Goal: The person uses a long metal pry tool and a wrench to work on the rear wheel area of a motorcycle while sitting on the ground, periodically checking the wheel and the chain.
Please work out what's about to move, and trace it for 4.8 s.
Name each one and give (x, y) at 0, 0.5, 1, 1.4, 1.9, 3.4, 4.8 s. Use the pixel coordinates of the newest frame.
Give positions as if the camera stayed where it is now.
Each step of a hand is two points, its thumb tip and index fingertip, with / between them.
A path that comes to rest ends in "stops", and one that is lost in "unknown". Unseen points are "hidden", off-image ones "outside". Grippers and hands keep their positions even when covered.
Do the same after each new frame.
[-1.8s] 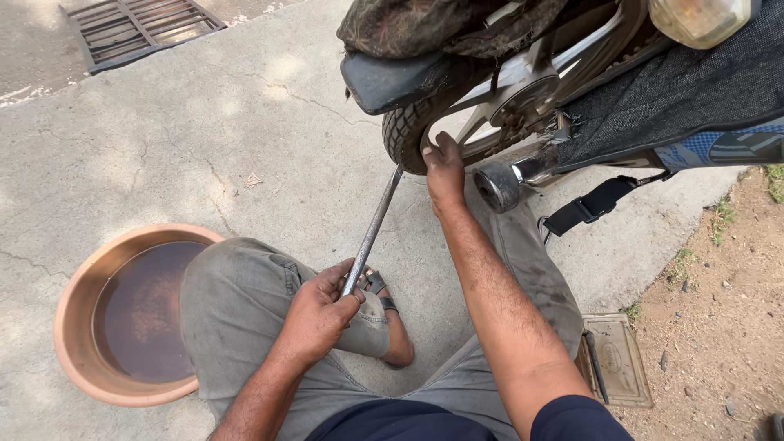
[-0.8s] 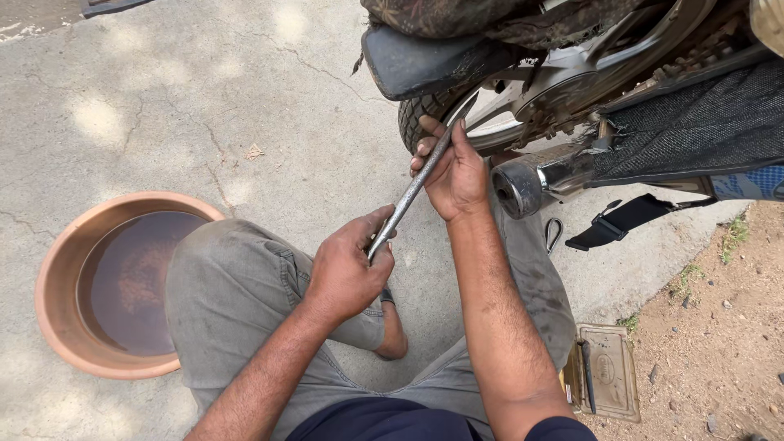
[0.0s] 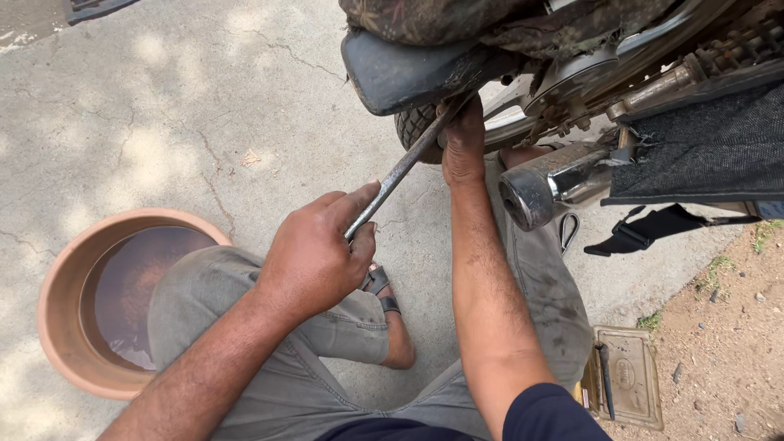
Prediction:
long metal tire lever with looped end: (404, 168) (418, 162) (426, 157) (482, 188) (469, 171) (427, 224) (401, 195)
motorcycle rear wheel with tire: (545, 76) (545, 76) (545, 76) (545, 76) (545, 76) (563, 71) (537, 80)
left hand: (371, 229)/(377, 185) (395, 229)/(398, 192) (412, 230)/(412, 200) (499, 268)/(491, 250) (488, 225)/(487, 222) (417, 278)/(399, 284) (381, 253)/(378, 222)
right hand: (438, 109)/(454, 81) (445, 103)/(461, 81) (434, 106)/(461, 75) (448, 191)/(459, 167) (512, 215)/(501, 210) (481, 99)/(479, 82) (449, 127)/(462, 115)

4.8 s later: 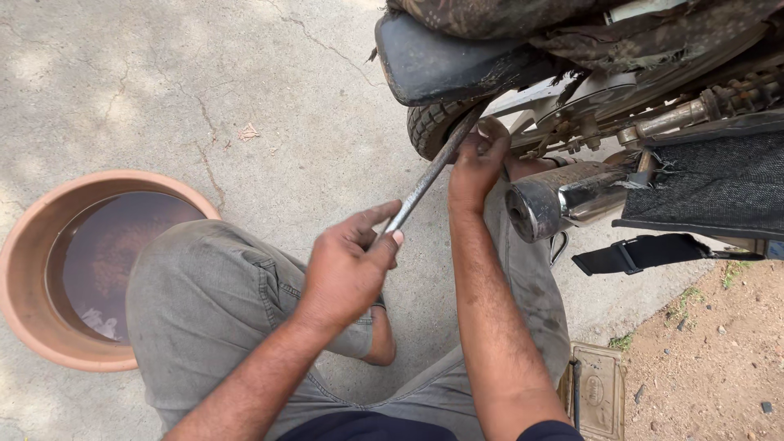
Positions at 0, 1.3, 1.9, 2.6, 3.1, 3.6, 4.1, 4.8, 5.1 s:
long metal tire lever with looped end: (425, 183) (474, 201) (483, 172) (435, 187) (399, 223) (412, 205) (416, 200) (456, 196) (471, 198)
left hand: (400, 237)/(397, 207) (476, 268)/(471, 255) (503, 190)/(503, 191) (426, 221)/(413, 229) (368, 296)/(356, 295) (379, 283)/(371, 272) (388, 272)/(377, 249) (453, 261)/(438, 242) (502, 245)/(506, 254)
right hand: (471, 125)/(483, 116) (440, 150)/(480, 119) (516, 232)/(516, 224) (465, 169)/(484, 152) (423, 152)/(451, 127) (428, 137)/(451, 106) (420, 134)/(452, 104) (433, 139)/(461, 111) (490, 210)/(492, 201)

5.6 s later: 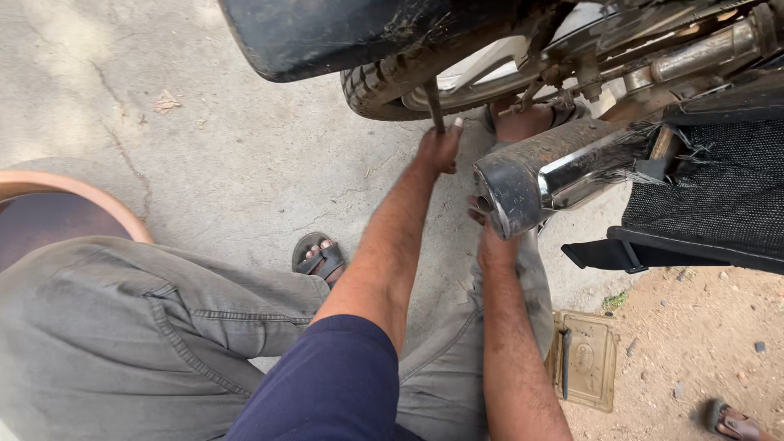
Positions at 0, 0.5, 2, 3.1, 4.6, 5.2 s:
long metal tire lever with looped end: (436, 113) (393, 183) (332, 195) (415, 160) (398, 204) (387, 242)
motorcycle rear wheel with tire: (533, 49) (533, 49) (505, 55) (515, 42) (529, 10) (513, 31)
left hand: (462, 122)/(455, 136) (390, 220)/(378, 225) (296, 275)/(307, 288) (454, 193)/(454, 207) (305, 5)/(318, 14) (321, 39)/(343, 39)
right hand: (491, 199)/(495, 189) (418, 149)/(436, 126) (352, 117)/(386, 86) (494, 196)/(500, 182) (389, 202)/(387, 201) (385, 241)/(378, 244)

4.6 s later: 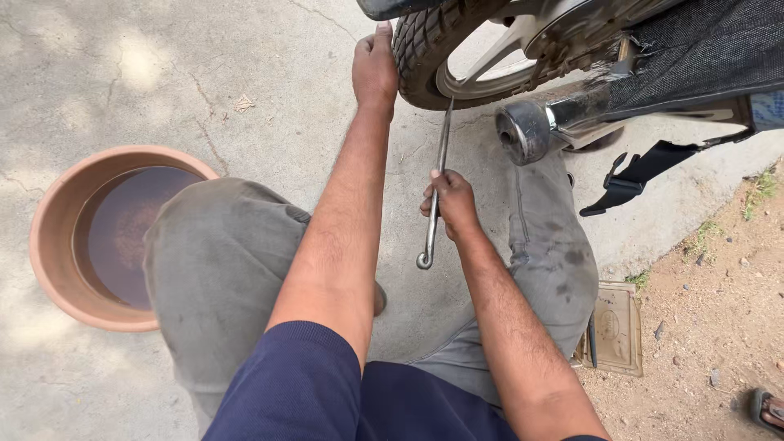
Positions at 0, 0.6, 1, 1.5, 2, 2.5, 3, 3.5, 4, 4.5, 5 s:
long metal tire lever with looped end: (439, 181) (424, 226) (417, 219) (412, 184) (386, 156) (430, 161) (437, 170) (478, 136) (466, 148) (445, 174) (420, 183)
motorcycle rear wheel with tire: (533, 31) (520, 54) (523, 62) (522, 61) (522, 61) (522, 61) (522, 61) (522, 61) (522, 61) (529, 49) (513, 66)
left hand: (382, 32)/(384, 43) (379, 65)/(393, 67) (409, 61)/(409, 54) (443, 94)/(441, 73) (440, 76)/(445, 50) (438, 79)/(446, 46) (441, 88)/(446, 51) (444, 67)/(433, 54) (419, 108)/(405, 85) (481, 61)/(453, 25) (470, 77)/(455, 34)
right hand: (432, 178)/(429, 181) (423, 224)/(416, 229) (415, 218)/(408, 224) (423, 188)/(400, 211) (404, 145)/(375, 165) (440, 150)/(419, 180) (417, 218)/(417, 222) (493, 145)/(490, 138) (476, 168)/(479, 168) (443, 192)/(426, 211) (418, 202)/(403, 219)

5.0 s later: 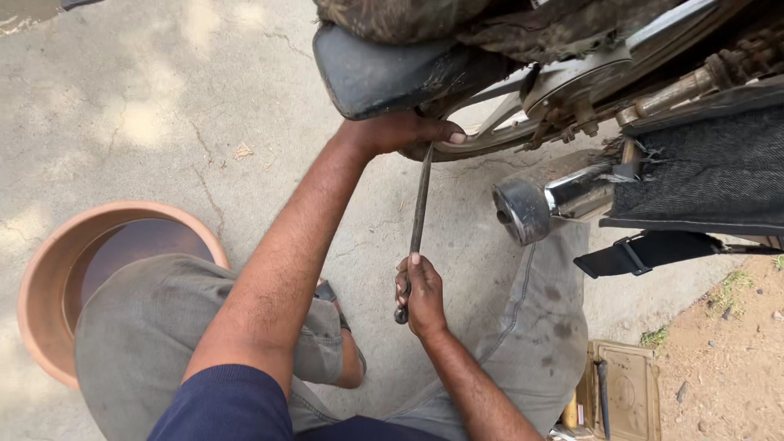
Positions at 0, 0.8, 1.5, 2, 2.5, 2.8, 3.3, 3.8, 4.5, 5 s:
long metal tire lever with looped end: (418, 229) (402, 214) (410, 214) (461, 203) (464, 167) (508, 152) (456, 229) (453, 228) (437, 230) (367, 210)
motorcycle rear wheel with tire: (545, 86) (545, 86) (545, 86) (545, 86) (545, 86) (545, 86) (545, 86) (533, 85) (539, 85) (489, 93)
left hand: (462, 130)/(446, 75) (455, 114)/(461, 81) (436, 126)/(440, 93) (434, 125)/(432, 94) (429, 113)/(426, 87) (431, 129)/(422, 95) (370, 97)/(366, 85) (367, 80)/(378, 79) (442, 139)/(429, 104) (427, 127)/(433, 103)
right hand: (415, 252)/(401, 267) (387, 220)/(380, 243) (399, 221)/(396, 244) (458, 249)/(456, 246) (468, 171)/(461, 169) (517, 172)/(518, 172) (447, 252)/(442, 270) (452, 246)/(445, 269) (429, 262)/(428, 278) (336, 218)/(333, 231)

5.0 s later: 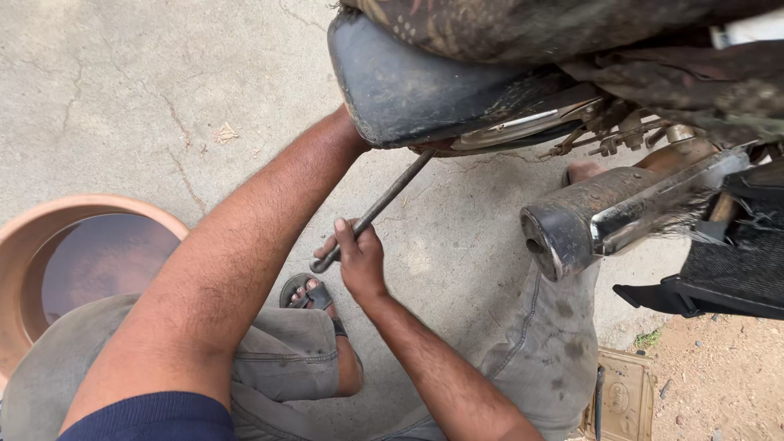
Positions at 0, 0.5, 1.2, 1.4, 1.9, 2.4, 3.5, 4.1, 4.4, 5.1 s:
long metal tire lever with looped end: (372, 213) (465, 221) (402, 208) (359, 205) (394, 235) (417, 230) (477, 184) (504, 136) (430, 168) (492, 204)
motorcycle rear wheel with tire: (557, 120) (557, 120) (557, 120) (557, 120) (557, 120) (557, 120) (557, 120) (557, 120) (577, 95) (572, 110)
left hand: (456, 129)/(463, 100) (450, 127)/(459, 92) (449, 131)/(460, 88) (450, 134)/(462, 89) (447, 135)/(462, 84) (445, 137)/(461, 81) (449, 145)/(456, 69) (420, 103)/(413, 78) (368, 78)/(378, 65) (386, 82)/(401, 78)
right hand: (338, 222)/(333, 235) (445, 256)/(442, 266) (381, 220)/(371, 231) (347, 208)/(328, 225) (380, 237)/(367, 259) (400, 234)/(391, 259) (488, 257)/(484, 251) (515, 140)/(515, 138) (420, 206)/(413, 204) (495, 247)/(481, 244)

